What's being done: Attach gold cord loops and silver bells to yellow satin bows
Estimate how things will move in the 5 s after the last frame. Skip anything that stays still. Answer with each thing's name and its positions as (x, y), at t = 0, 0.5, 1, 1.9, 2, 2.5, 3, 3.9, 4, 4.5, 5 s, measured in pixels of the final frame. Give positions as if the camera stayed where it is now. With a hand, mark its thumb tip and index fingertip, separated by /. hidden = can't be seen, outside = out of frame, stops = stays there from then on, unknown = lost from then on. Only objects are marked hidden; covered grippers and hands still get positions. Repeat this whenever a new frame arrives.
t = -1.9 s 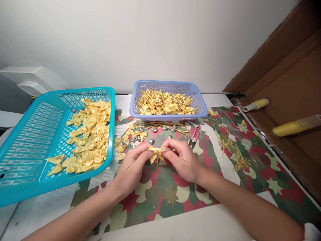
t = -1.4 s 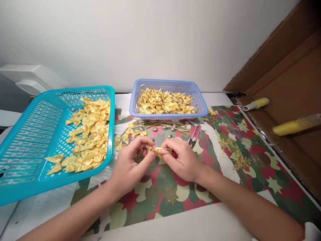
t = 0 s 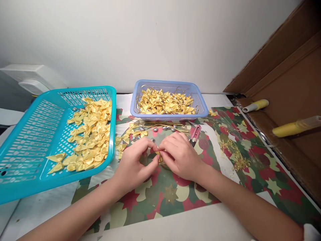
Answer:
yellow satin bow with gold cord loop: (159, 156) (156, 160) (150, 156) (150, 156) (150, 157) (151, 157) (150, 156) (153, 154) (153, 154) (150, 156) (151, 155)
left hand: (155, 153)/(155, 153) (161, 154)/(159, 158) (158, 152)/(161, 153) (158, 154)/(158, 158) (158, 155)/(158, 158) (158, 155)/(159, 159) (157, 153)/(158, 157) (155, 153)/(152, 155) (155, 154)/(154, 154) (155, 154)/(158, 155) (155, 153)/(158, 155)

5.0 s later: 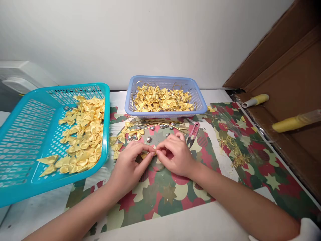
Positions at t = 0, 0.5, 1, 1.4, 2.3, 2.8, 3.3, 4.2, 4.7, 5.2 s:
left hand: (152, 153)/(155, 154) (153, 153)/(153, 150) (153, 153)/(153, 153) (152, 152)/(153, 151) (147, 152)/(146, 155) (150, 153)/(151, 154) (151, 151)/(151, 151) (153, 153)/(154, 152) (152, 151)/(152, 156) (152, 152)/(153, 157)

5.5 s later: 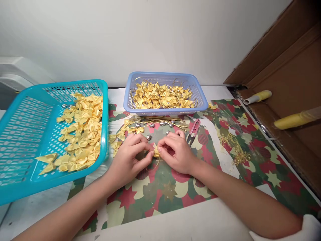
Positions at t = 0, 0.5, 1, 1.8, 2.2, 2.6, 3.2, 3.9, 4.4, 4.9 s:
yellow satin bow with gold cord loop: (155, 151) (152, 154) (152, 152) (150, 151) (148, 152) (149, 152) (149, 152) (150, 151) stops
left hand: (151, 150)/(153, 155) (151, 148)/(152, 154) (149, 150)/(149, 155) (145, 156)/(149, 154) (143, 155)/(148, 156) (145, 158)/(151, 152) (141, 154)/(146, 155) (142, 152)/(146, 155) (147, 156)/(148, 156) (146, 154)/(147, 157)
right hand: (160, 146)/(161, 152) (155, 150)/(157, 153) (157, 150)/(158, 156) (154, 153)/(155, 158) (154, 154)/(156, 159) (154, 154)/(155, 159) (155, 153)/(155, 158) (153, 156)/(154, 162) (153, 155)/(155, 160) (153, 155)/(155, 160)

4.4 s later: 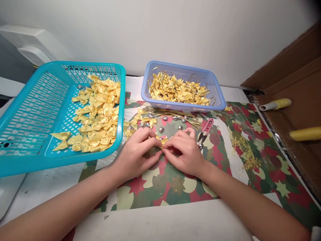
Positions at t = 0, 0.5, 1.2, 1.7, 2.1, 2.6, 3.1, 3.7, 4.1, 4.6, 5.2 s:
right hand: (166, 147)/(166, 152) (166, 147)/(167, 152) (166, 147)/(167, 152) (167, 147)/(168, 154) (166, 149)/(168, 156) (164, 151)/(166, 159) stops

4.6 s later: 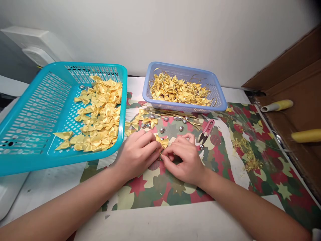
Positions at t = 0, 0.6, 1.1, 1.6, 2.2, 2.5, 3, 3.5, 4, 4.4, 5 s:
right hand: (166, 153)/(166, 160) (166, 153)/(167, 160) (166, 154)/(167, 161) (165, 159)/(168, 168) (167, 162)/(170, 171) (167, 161)/(171, 170) (167, 159)/(170, 167) (166, 159)/(169, 168) (167, 162)/(171, 172) (167, 163)/(171, 172) (168, 160)/(172, 169)

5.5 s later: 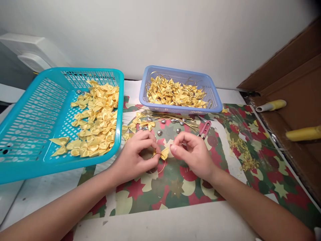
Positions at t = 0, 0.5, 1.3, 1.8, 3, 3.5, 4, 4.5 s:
yellow satin bow with gold cord loop: (162, 154) (173, 156) (170, 155) (171, 148) stops
pink thread snips: (205, 131) (205, 131) (205, 131) (203, 134) (184, 147) (184, 147) (197, 136) (185, 147)
left hand: (156, 151)/(159, 156) (170, 153)/(170, 157) (173, 153)/(171, 158) (175, 147)/(168, 147) (176, 151)/(168, 148) stops
right hand: (170, 147)/(176, 151) (178, 134)/(182, 138) (185, 128)/(188, 132) (211, 135)/(201, 131) (184, 147)/(192, 152) (184, 146)/(193, 152) (185, 145)/(196, 145) (185, 145)/(199, 154)

